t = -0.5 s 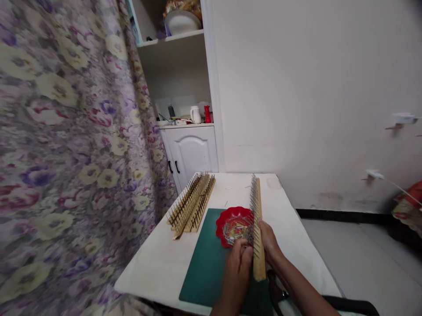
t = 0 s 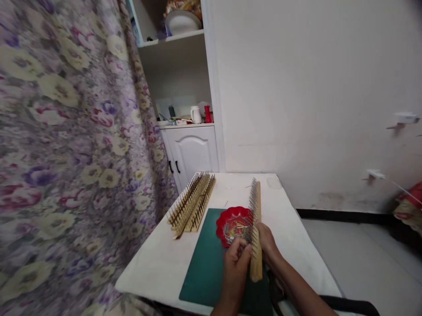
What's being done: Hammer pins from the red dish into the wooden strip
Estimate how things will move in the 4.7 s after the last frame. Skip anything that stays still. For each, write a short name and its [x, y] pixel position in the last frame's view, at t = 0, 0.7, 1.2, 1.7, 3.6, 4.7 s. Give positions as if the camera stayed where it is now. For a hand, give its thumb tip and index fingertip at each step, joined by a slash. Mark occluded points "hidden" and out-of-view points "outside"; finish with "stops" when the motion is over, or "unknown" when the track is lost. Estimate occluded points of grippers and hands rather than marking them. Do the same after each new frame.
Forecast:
left hand: [252, 247]/[250, 256] [247, 245]/[247, 254] [234, 229]/[237, 232] [238, 234]/[243, 234] [238, 228]/[241, 230] [248, 232]/[246, 238]

